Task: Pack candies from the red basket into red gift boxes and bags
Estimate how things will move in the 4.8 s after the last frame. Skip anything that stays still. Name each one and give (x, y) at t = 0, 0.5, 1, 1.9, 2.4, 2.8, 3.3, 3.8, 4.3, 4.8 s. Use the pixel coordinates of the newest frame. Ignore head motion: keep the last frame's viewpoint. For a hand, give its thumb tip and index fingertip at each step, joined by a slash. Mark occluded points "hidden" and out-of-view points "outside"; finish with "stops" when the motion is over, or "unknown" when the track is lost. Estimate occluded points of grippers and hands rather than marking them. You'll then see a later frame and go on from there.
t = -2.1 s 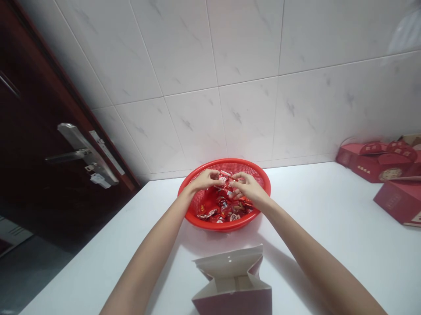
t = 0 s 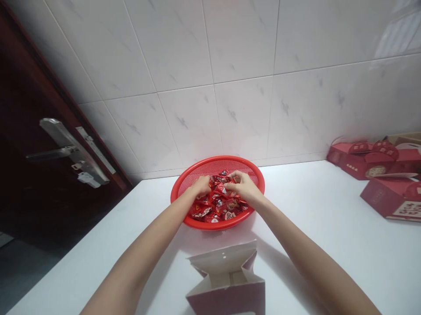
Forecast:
handful of red wrapped candies: (224, 181) (223, 183) (223, 185) (226, 187) (230, 189) (232, 189) (231, 190) (232, 189) (231, 187) (231, 179)
left hand: (211, 193)/(212, 189) (209, 184)/(214, 178) unknown
right hand: (224, 185)/(228, 179) (227, 180)/(232, 175) (226, 181)/(231, 176) (228, 182)/(230, 178) (227, 182)/(230, 178) (228, 181)/(231, 177) (228, 181)/(230, 177) (228, 180)/(231, 175) (230, 177)/(233, 173) (229, 169)/(236, 170)

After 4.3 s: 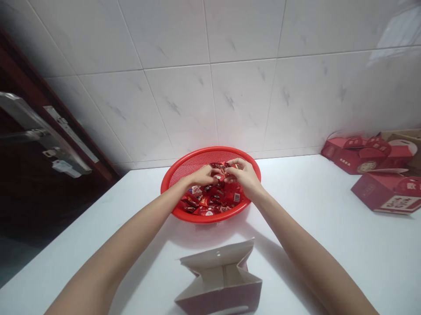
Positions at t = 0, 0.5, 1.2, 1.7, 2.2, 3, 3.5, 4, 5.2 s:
handful of red wrapped candies: (226, 179) (227, 171) (230, 165) (233, 166) (229, 161) (231, 158) (229, 156) (231, 159) (235, 160)
left hand: (215, 184)/(222, 182) (227, 188)/(229, 188) (204, 161)/(202, 156) unknown
right hand: (225, 170)/(229, 165) (225, 160)/(232, 161) (234, 152)/(238, 158) (235, 153)/(238, 157) (235, 155)/(238, 156) (231, 155)/(235, 157) (232, 156)/(234, 157) (231, 154)/(233, 157) (234, 152)/(238, 156)

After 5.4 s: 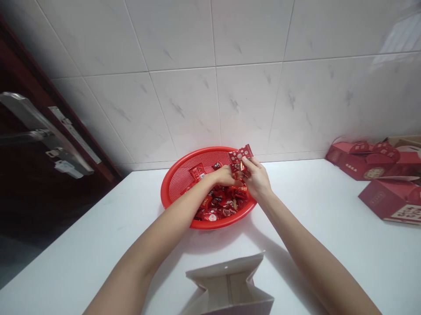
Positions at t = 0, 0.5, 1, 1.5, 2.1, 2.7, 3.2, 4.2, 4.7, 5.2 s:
left hand: (241, 188)/(239, 186) (229, 185)/(232, 181) unknown

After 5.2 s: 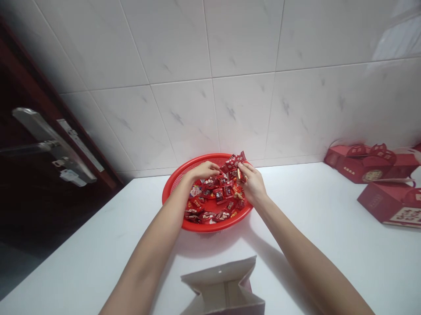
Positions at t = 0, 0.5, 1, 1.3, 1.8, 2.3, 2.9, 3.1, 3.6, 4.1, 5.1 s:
red paper gift bag with window: (222, 290) (222, 290) (228, 303) (226, 286) (219, 261) (221, 271) (221, 272) (222, 272) (221, 273) (221, 274) (220, 261)
handful of red wrapped candies: (235, 167) (232, 167) (233, 164) (223, 170) (211, 215) (205, 234) (209, 241) (218, 244) (230, 237) (228, 256) (225, 298)
left hand: (221, 175)/(223, 177) (192, 218)/(201, 220) (207, 291)/(229, 282) (206, 285)/(223, 254) (211, 249)/(211, 243) (217, 273)/(206, 252) (216, 274)/(217, 240) (216, 274)/(219, 243) (216, 276)/(221, 242) (217, 276)/(226, 241) (206, 238)/(218, 235)
right hand: (236, 163)/(239, 167) (234, 162)/(236, 167) (234, 159)/(237, 161) (229, 163)/(229, 167) (212, 211)/(215, 212) (209, 229)/(207, 234) (221, 231)/(229, 246) (223, 233)/(225, 246) (217, 248)/(220, 253) (215, 245)/(225, 254) (232, 247)/(237, 227)

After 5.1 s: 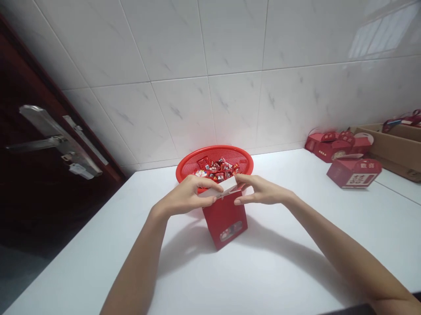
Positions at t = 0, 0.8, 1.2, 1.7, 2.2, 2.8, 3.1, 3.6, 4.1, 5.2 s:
red paper gift bag with window: (225, 215) (241, 221) (244, 222) (244, 227) (248, 225) (248, 224) (246, 225) (249, 208) (246, 207) (262, 200)
handful of red wrapped candies: (231, 231) (242, 241) (244, 239) (244, 242) (247, 242) (249, 241) (246, 243) (251, 221) (249, 221) (264, 212)
left hand: (215, 197)/(223, 196) (226, 200)/(233, 184) (228, 197)/(236, 187) (229, 199)/(238, 193) (231, 197)/(243, 191) (232, 197)/(242, 195) (236, 194)/(238, 195) (239, 192)/(239, 197) (232, 183)/(230, 191) (242, 193)/(244, 189)
right hand: (233, 202)/(236, 192) (250, 193)/(242, 192) (253, 193)/(248, 189) (259, 192)/(251, 192) (262, 190)/(252, 192) (257, 193)/(252, 199) (256, 196)/(251, 200) (264, 190)/(256, 192) (263, 187)/(257, 182) (270, 182)/(272, 182)

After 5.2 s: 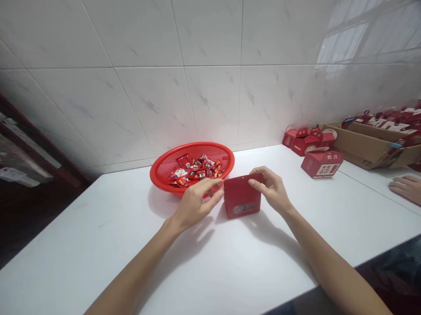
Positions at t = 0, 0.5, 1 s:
red paper gift bag with window: (242, 196) (314, 173) (308, 176)
handful of red wrapped candies: (244, 208) (311, 184) (305, 184)
left hand: (222, 191)/(224, 186) (242, 231)/(249, 235) (243, 234)/(249, 234)
right hand: (249, 178)/(251, 178) (335, 156)/(337, 159) (326, 158)/(329, 141)

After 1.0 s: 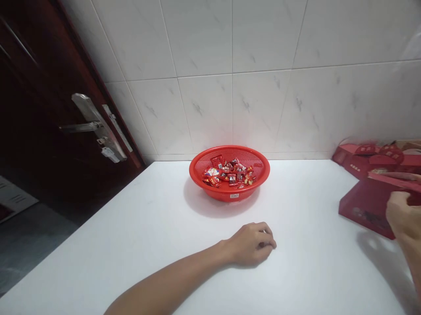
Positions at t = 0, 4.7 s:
right hand: (410, 188)/outside (255, 242)/(244, 240)

